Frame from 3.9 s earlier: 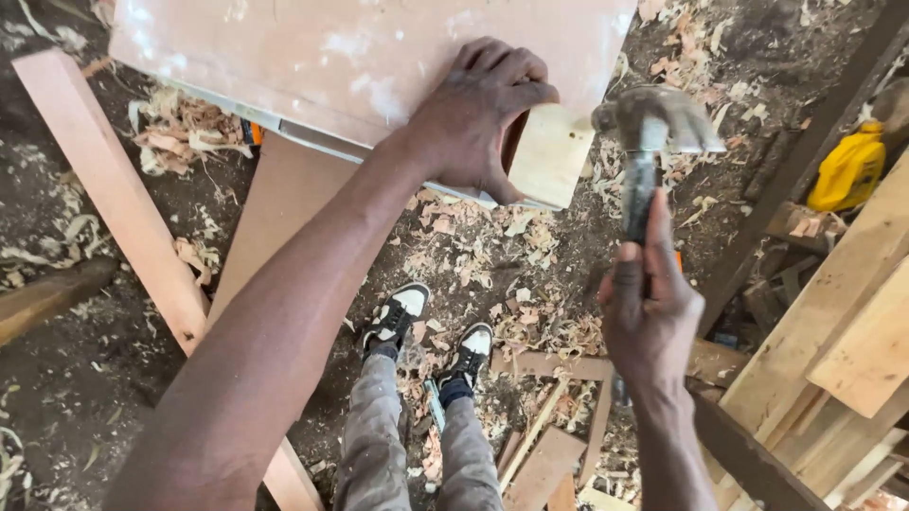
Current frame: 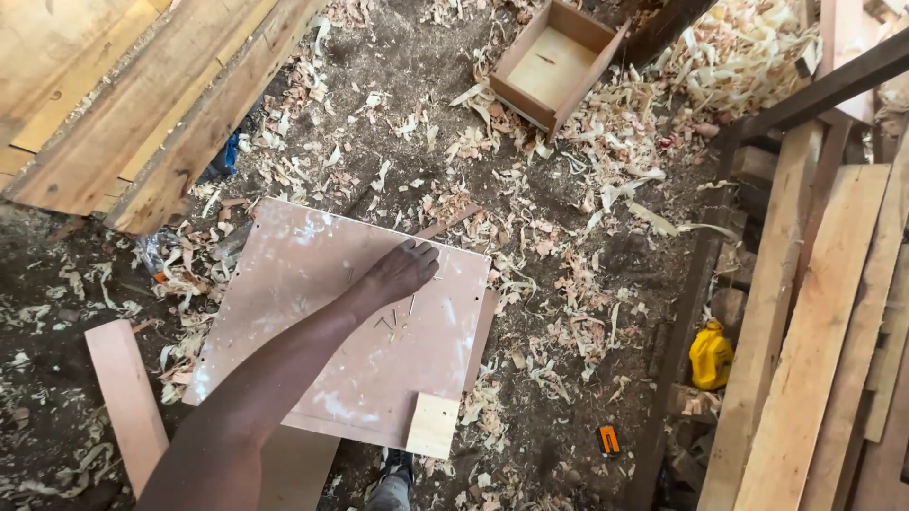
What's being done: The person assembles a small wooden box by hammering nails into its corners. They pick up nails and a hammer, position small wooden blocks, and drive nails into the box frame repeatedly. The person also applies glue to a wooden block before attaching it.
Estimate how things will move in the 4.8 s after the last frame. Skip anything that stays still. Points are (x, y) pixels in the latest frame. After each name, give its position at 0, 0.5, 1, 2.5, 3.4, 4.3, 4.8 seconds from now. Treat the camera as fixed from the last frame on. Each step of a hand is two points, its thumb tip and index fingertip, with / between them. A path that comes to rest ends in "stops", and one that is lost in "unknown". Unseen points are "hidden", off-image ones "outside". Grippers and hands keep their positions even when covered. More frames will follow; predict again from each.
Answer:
small bunch of nails: hidden (387, 245) hidden hidden hidden hidden outside
left hand: (425, 274)/(424, 273) (391, 247)/(387, 246) (400, 271)/(387, 255) outside outside outside outside

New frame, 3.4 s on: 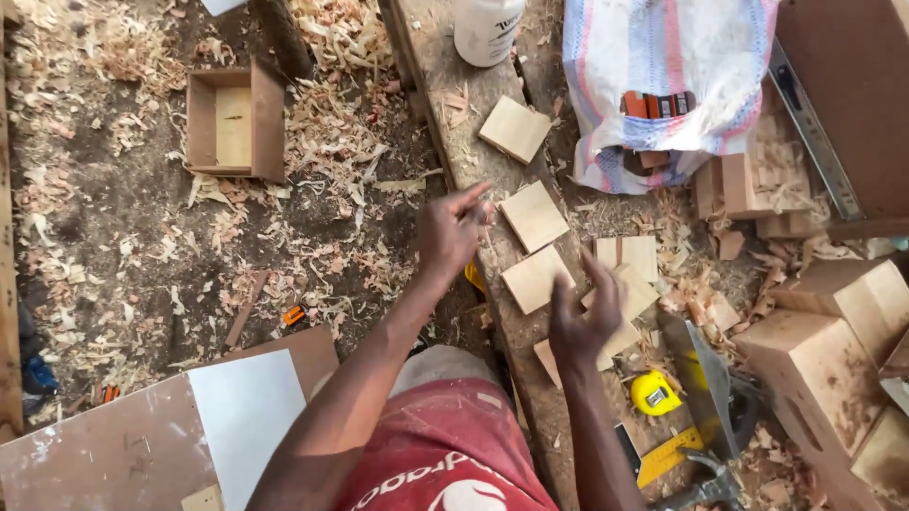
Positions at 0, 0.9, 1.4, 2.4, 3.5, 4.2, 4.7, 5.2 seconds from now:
claw hammer: (689, 495) outside (595, 226) (610, 237) (586, 295) (575, 305) (571, 301) (563, 298)
small bunch of nails: hidden hidden (538, 192) hidden hidden (534, 244) hidden hidden
left hand: (483, 204)/(484, 180) (534, 167)/(537, 162) (543, 191)/(541, 187) (533, 220)/(542, 185) (521, 197)/(523, 197) (536, 244)/(534, 244) (521, 228)/(538, 193) (517, 234)/(531, 199)
right hand: (549, 277)/(584, 254) outside/(694, 508) (577, 264)/(599, 225) (577, 273)/(599, 235) (579, 335)/(599, 303) (568, 356)/(591, 321) (562, 349)/(586, 311) (563, 348)/(575, 309)

